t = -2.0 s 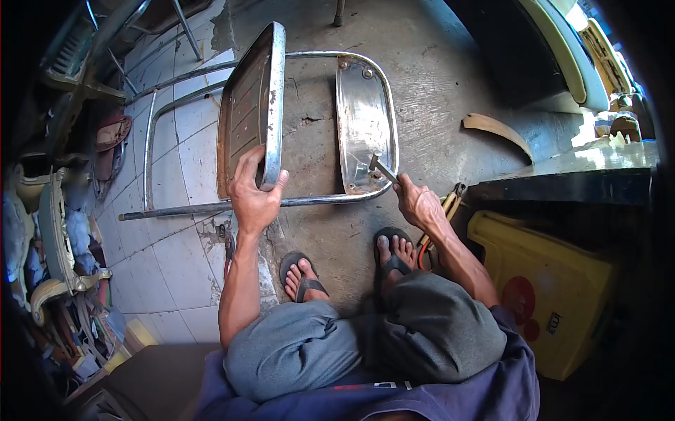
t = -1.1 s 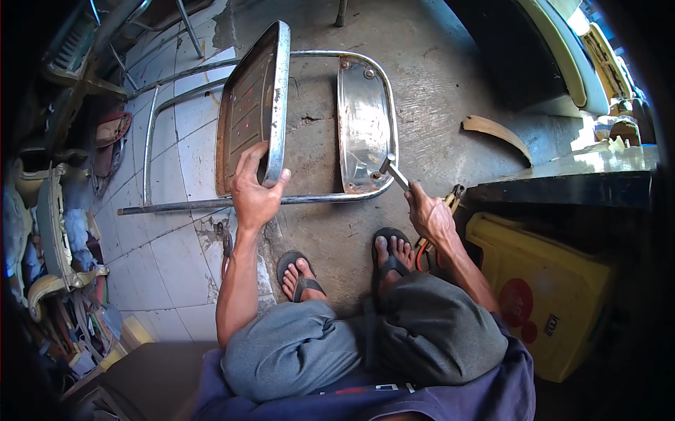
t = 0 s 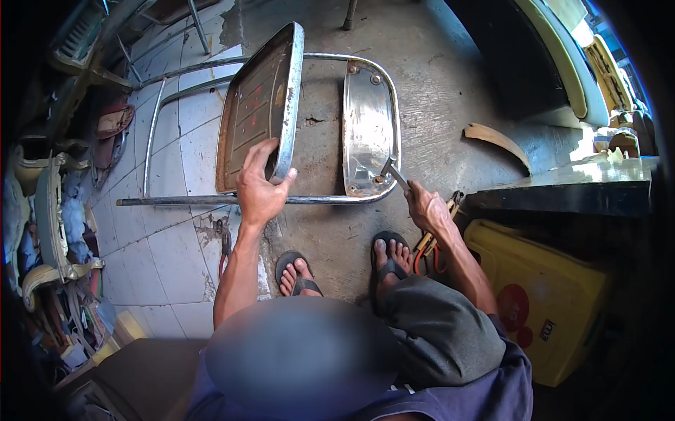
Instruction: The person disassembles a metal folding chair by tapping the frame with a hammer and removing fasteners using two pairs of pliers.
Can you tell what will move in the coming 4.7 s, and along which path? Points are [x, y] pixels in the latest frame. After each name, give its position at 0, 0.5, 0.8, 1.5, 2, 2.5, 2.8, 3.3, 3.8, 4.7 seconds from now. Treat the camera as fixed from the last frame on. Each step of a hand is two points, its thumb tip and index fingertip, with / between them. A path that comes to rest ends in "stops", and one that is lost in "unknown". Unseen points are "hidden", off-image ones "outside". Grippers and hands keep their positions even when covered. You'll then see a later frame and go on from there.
rusty metal folding chair: [270, 118] [256, 103] [220, 85] [124, 95] [240, 14] outside hidden [412, 4] outside outside
small T-shaped metal hammer: [398, 176] [458, 192] stops
yellow-handled pincer pliers: [447, 215] [447, 215] [447, 215] [447, 215] [447, 215] [447, 215] [447, 215] [447, 215] [484, 243] [519, 93]
left hand: [290, 167]/[277, 137] [271, 150]/[256, 131] [208, 89]/[200, 78] [93, 138]/[99, 112] [120, 150]/[149, 136] unknown
right hand: [407, 191]/[409, 184] [392, 167]/[386, 167] [415, 133]/[408, 132] unknown

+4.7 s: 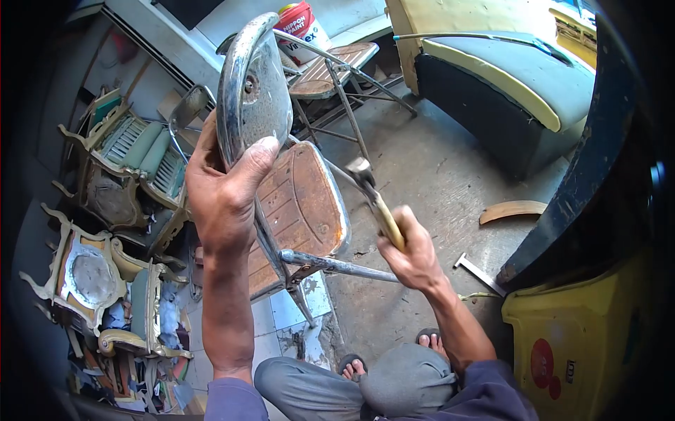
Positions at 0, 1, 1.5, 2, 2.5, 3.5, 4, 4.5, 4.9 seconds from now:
rusty metal folding chair: [285, 210] [283, 208] [282, 211] [278, 212] [277, 212] [276, 208] [275, 208] [276, 211] [263, 223]
yellow-handled pincer pliers: [381, 210] [294, 119] [306, 119] [303, 110] [309, 114] [395, 274] [396, 275] [392, 271] [423, 266]
left hand: [270, 144]/[248, 101] [270, 158]/[259, 108] [270, 160]/[255, 102] [265, 169]/[252, 108] [266, 171]/[253, 108] [227, 107]/[232, 87] [237, 120]/[241, 84] [227, 101]/[240, 86] [231, 99]/[252, 87]
right hand: [383, 243]/[385, 230] [310, 153]/[299, 116] [329, 153]/[311, 111] [321, 140]/[301, 104] [327, 142]/[316, 126] [395, 303]/[388, 279] [396, 303]/[389, 279] [393, 301]/[385, 273] [414, 286]/[410, 273]

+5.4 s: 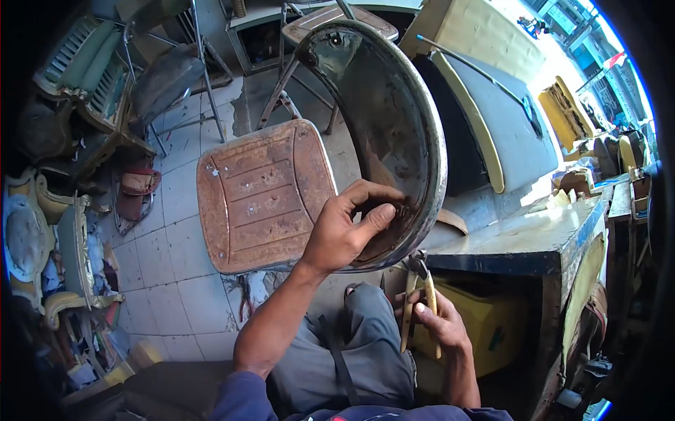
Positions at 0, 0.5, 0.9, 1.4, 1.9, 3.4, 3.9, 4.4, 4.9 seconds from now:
rusty metal folding chair: [290, 195] [307, 145] [339, 82] [350, 114] [356, 109] [348, 109] [350, 117] [340, 117] [341, 114]
yellow-handled pincer pliers: [420, 295] [378, 290] [352, 237] [377, 246] [347, 246] [428, 236] [337, 245] [327, 245] [352, 221]
left hand: [391, 209]/[398, 198] [374, 211]/[385, 212] [385, 115]/[392, 129] [440, 84]/[437, 87] [436, 84]/[433, 87] [436, 83]/[431, 85] [439, 87]/[435, 88] [431, 88]/[427, 86] [432, 87]/[429, 87]
right hand: [418, 306]/[410, 301] [398, 337]/[356, 263] [383, 264]/[364, 210] [385, 260]/[390, 224] [359, 219]/[344, 209] [449, 213]/[414, 174] [358, 209]/[359, 212] [317, 224]/[341, 227] [384, 208]/[364, 190]

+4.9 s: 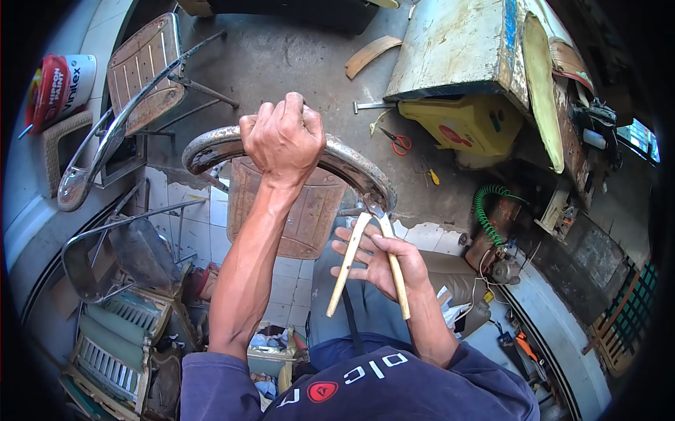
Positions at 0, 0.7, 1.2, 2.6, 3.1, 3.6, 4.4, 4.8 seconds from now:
yellow-handled pincer pliers: [371, 253] [387, 255] [355, 233] [365, 260] [371, 259] [373, 260] [357, 249] [364, 245]
left hand: [303, 110]/[301, 113] [303, 109]/[301, 111] [304, 110]/[301, 114] [369, 192]/[366, 197] [365, 190]/[364, 198] [367, 190]/[366, 196] [345, 194]/[354, 199] [316, 200]/[323, 205]
right hand: [376, 238]/[354, 220] [375, 230]/[363, 222] [342, 237]/[346, 219] [359, 261]/[352, 233] [372, 255]/[353, 230] [364, 238]/[353, 230] [359, 250]/[342, 220] [365, 241]/[343, 220]

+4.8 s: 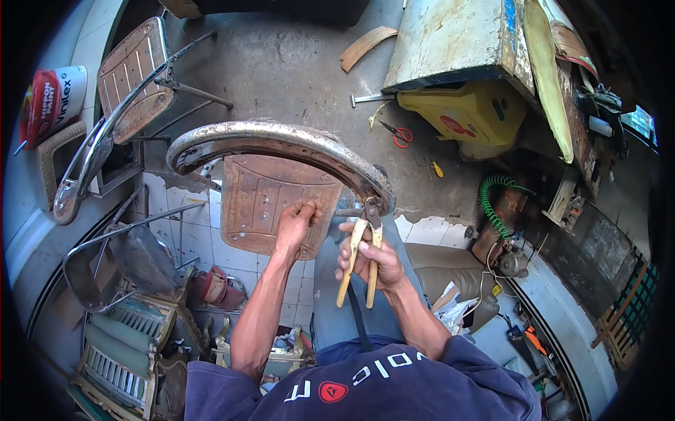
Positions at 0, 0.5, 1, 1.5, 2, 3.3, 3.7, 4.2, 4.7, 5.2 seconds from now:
yellow-handled pincer pliers: [364, 247] [365, 245] [363, 260] [366, 261] [362, 261] [349, 252] [361, 254] [368, 261] [368, 259] [378, 280]
left hand: [312, 200]/[320, 205] [324, 203]/[329, 211] [310, 212]/[315, 221] [357, 202]/[356, 193] [362, 186]/[363, 191] [350, 199]/[352, 199] [318, 202]/[323, 200] [364, 189]/[358, 196] [364, 189]/[361, 192] [370, 207]/[373, 196]
right hand: [364, 243]/[340, 221] [361, 241]/[343, 234] [353, 254]/[343, 234] [352, 246]/[341, 229] [360, 247]/[344, 235] [345, 226]/[342, 233] [348, 249]/[345, 234] [362, 252]/[349, 240] [360, 242]/[345, 235] [367, 273]/[366, 262]

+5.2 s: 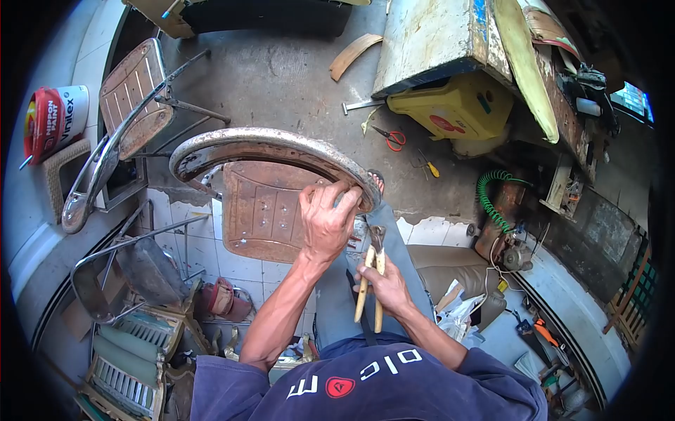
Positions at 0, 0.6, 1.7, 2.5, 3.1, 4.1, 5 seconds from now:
yellow-handled pincer pliers: [372, 274] [378, 236] [388, 234] [385, 255] [368, 259] [379, 228] [414, 242]
left hand: [357, 201]/[358, 191] [297, 225]/[298, 228] [313, 250]/[313, 249] [322, 247]/[323, 250] [322, 244]/[323, 245] [317, 243]/[318, 246] [342, 217]/[337, 202]
right hand: [361, 267]/[360, 258] [377, 247]/[376, 242] [389, 243]/[390, 240] [386, 261]/[388, 258] [375, 271]/[376, 267] [381, 236]/[388, 234] [406, 273]/[414, 254]

